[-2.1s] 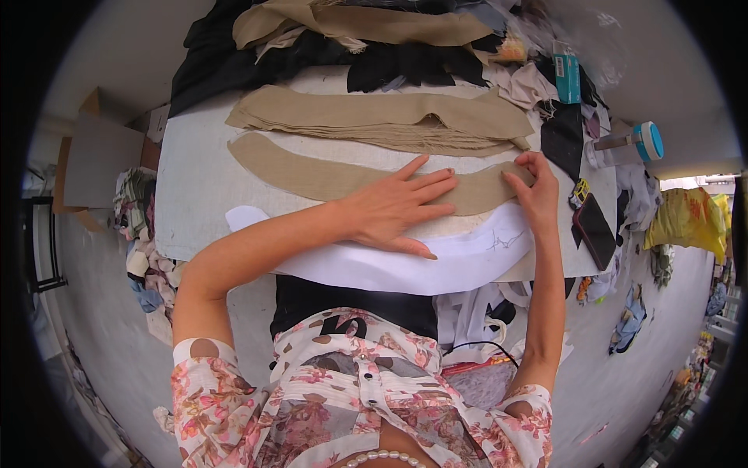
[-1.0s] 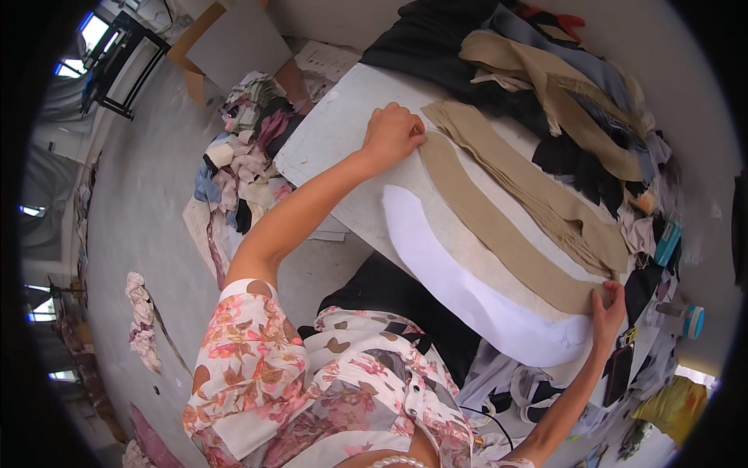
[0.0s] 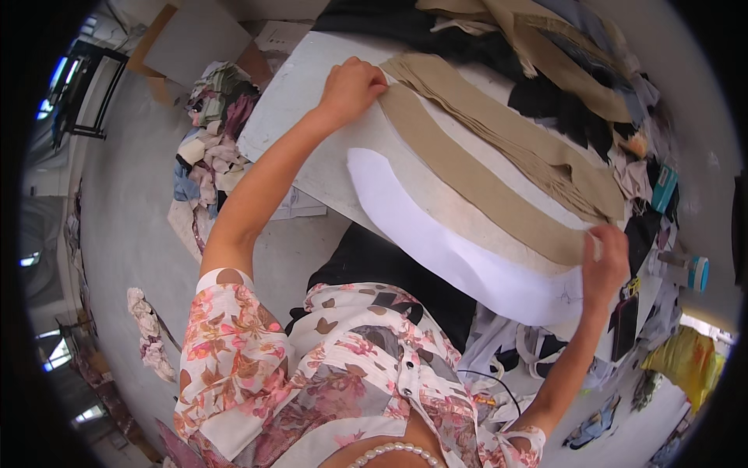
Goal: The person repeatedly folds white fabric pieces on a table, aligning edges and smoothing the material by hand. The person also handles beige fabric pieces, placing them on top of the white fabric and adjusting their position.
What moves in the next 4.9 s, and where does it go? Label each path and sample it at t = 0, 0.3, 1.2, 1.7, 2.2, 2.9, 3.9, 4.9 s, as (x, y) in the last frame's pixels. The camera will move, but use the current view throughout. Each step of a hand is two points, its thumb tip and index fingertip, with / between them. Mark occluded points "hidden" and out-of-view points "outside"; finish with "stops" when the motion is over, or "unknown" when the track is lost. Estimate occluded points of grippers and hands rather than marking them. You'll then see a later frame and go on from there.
curved beige fabric strip: (479, 190) (471, 181) (473, 180) (468, 178) (480, 194) stops
left hand: (380, 88)/(380, 85) (381, 89)/(380, 85) (384, 87)/(383, 84) (380, 84)/(382, 76) (422, 197)/(451, 161) (439, 237)/(471, 188) (422, 255)/(447, 212) (416, 260)/(451, 211)
right hand: (587, 238)/(593, 231) (493, 203)/(495, 198) (492, 207)/(493, 206) (489, 205)/(490, 196) (519, 258)/(526, 245) (565, 260)/(573, 241) (559, 299)/(568, 290) (546, 321)/(584, 294)

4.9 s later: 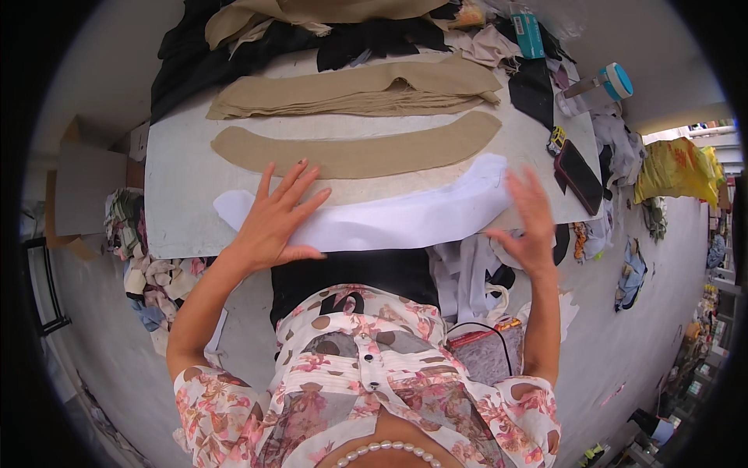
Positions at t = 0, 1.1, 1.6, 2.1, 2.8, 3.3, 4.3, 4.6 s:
curved sheer white fabric strip: (368, 226) (368, 226) (368, 226) (368, 226) (327, 211) (350, 185) (499, 119) (373, 177)
curved beige fabric strip: (356, 82) (356, 82) (345, 91) (373, 87) (341, 88) stops
left hand: (325, 255)/(329, 194) (330, 243)/(323, 198) (223, 153)/(221, 145) (219, 131)/(222, 126) (256, 198)/(242, 180) (260, 204)/(231, 179) (374, 79)/(377, 72) (257, 141)/(262, 141)
right hand: (493, 230)/(509, 182) (472, 154)/(472, 147) (283, 90)/(287, 83) (286, 82)/(285, 81) (286, 199)/(286, 196) (308, 158)/(304, 155) (602, 155)/(599, 104) (456, 179)/(442, 138)

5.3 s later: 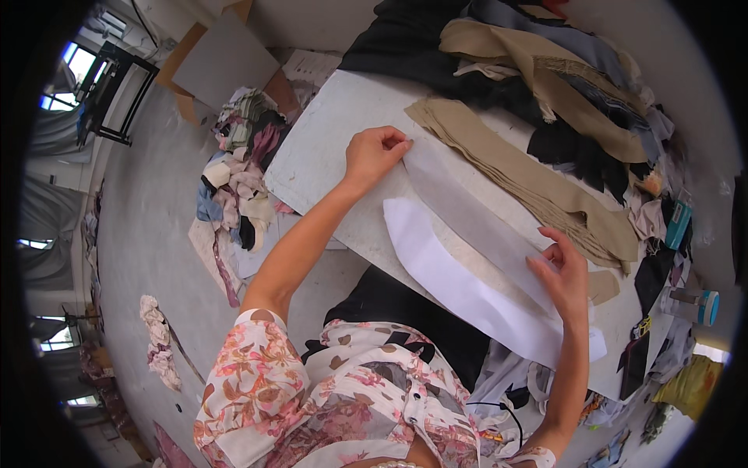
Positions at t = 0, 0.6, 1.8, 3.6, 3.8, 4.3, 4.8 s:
curved sheer white fabric strip: (482, 228) (483, 231) (505, 247) (485, 235) (495, 239) (493, 235) (608, 286)
left hand: (408, 145)/(402, 145) (417, 167)/(426, 145) (470, 310)/(499, 252) unknown
right hand: (532, 265)/(541, 234) (533, 258)/(541, 228) (553, 273)/(564, 241) (607, 289)/(623, 266) (608, 289)/(624, 266) (618, 270)/(611, 274) (497, 150)/(501, 140)

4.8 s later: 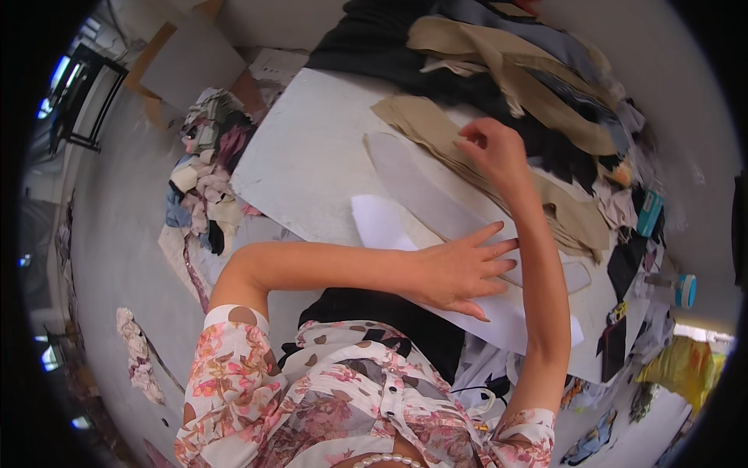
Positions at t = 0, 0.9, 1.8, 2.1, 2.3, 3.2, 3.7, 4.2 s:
curved beige fabric strip: (482, 170) (486, 149) (454, 247) (452, 223) (451, 221) (450, 225) (459, 233) (460, 235)
left hand: (478, 319)/(505, 286) (454, 98)/(454, 108) (384, 160)/(378, 164) (375, 144)/(370, 146) (376, 141)/(369, 141) (390, 198)/(408, 166) (422, 265)/(441, 206) (436, 271)/(455, 204)
right hand: (465, 145)/(469, 135) (465, 120)/(471, 83) (518, 297)/(531, 274) (509, 273)/(519, 250) (507, 266)/(518, 244) (505, 269)/(513, 245) (527, 270)/(535, 246) (525, 282)/(530, 256)

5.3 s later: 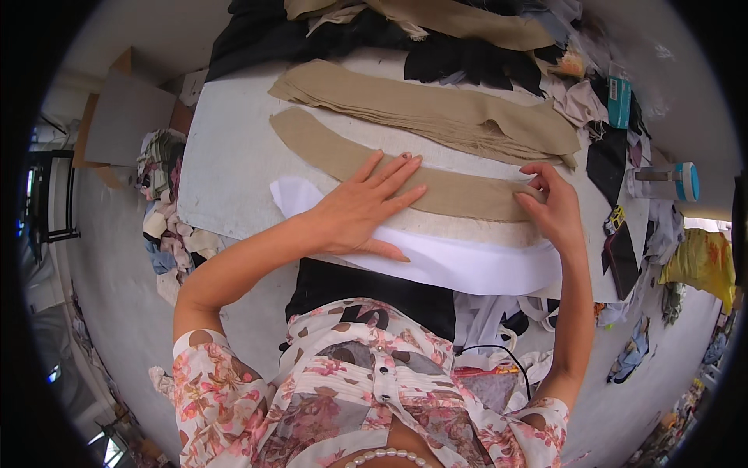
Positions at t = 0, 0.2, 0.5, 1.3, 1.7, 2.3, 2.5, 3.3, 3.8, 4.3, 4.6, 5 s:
curved beige fabric strip: (427, 191) (426, 191) (396, 176) (397, 174) (390, 170) (425, 181) stops
curved sheer white fabric strip: (415, 257) (415, 257) (415, 257) (415, 257) (415, 257) (381, 227) (383, 233) (384, 234) (429, 223) (428, 229) (527, 205) (421, 209)
left hand: (402, 265)/(419, 185) (403, 264)/(419, 183) (463, 262)/(494, 193) (460, 260)/(492, 196) (472, 248)/(499, 183) (272, 182)/(280, 166) (285, 197)/(294, 173) (318, 206)/(298, 170) (301, 209)/(275, 174) (359, 184)/(367, 171) (467, 142)/(477, 135) (321, 139)/(319, 146)
right hand: (520, 199)/(527, 173) (519, 196)/(524, 170) (523, 199)/(525, 169) (560, 193)/(570, 172) (565, 175)/(566, 170) (349, 231)/(353, 223) (352, 230)/(356, 225) (355, 213)/(354, 209) (409, 205)/(409, 198) (442, 248)/(421, 190) (604, 277)/(611, 231) (518, 249)/(521, 212)

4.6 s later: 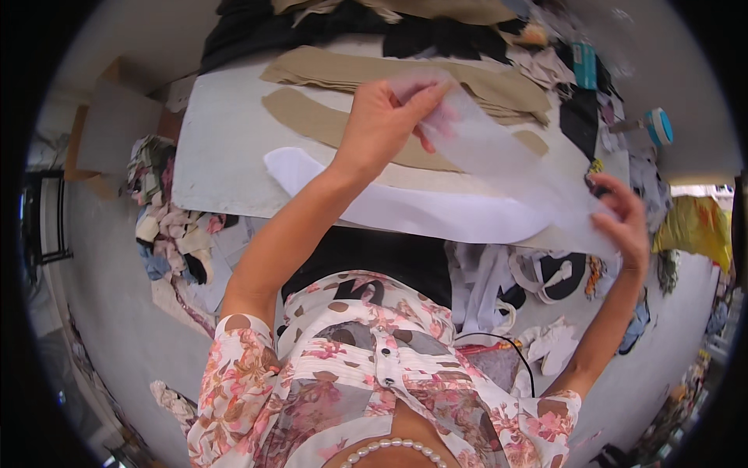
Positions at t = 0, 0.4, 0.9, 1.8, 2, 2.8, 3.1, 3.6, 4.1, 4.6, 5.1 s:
curved sheer white fabric strip: (508, 164) (403, 176) (385, 153) (383, 147) (383, 146) (397, 151) (408, 156) (433, 159) (389, 148) (397, 148) (399, 147)
left hand: (440, 89)/(449, 88) (312, 111)/(310, 118) (284, 109)/(280, 114) (279, 104)/(273, 108) (276, 105)/(268, 104) (371, 192)/(370, 143) (394, 204)/(396, 140) (419, 220)/(426, 149) (442, 232)/(458, 164) (451, 233)/(468, 169) (454, 237)/(475, 172)
right hand: (593, 221)/(593, 178) (504, 202)/(502, 166) (469, 173)/(467, 141) (462, 155)/(461, 128) (462, 154)/(460, 126) (462, 155)/(462, 126) (463, 157)/(464, 127) (489, 160)/(490, 129) (532, 159)/(535, 130) (535, 159)/(540, 132) (532, 152)/(546, 120)

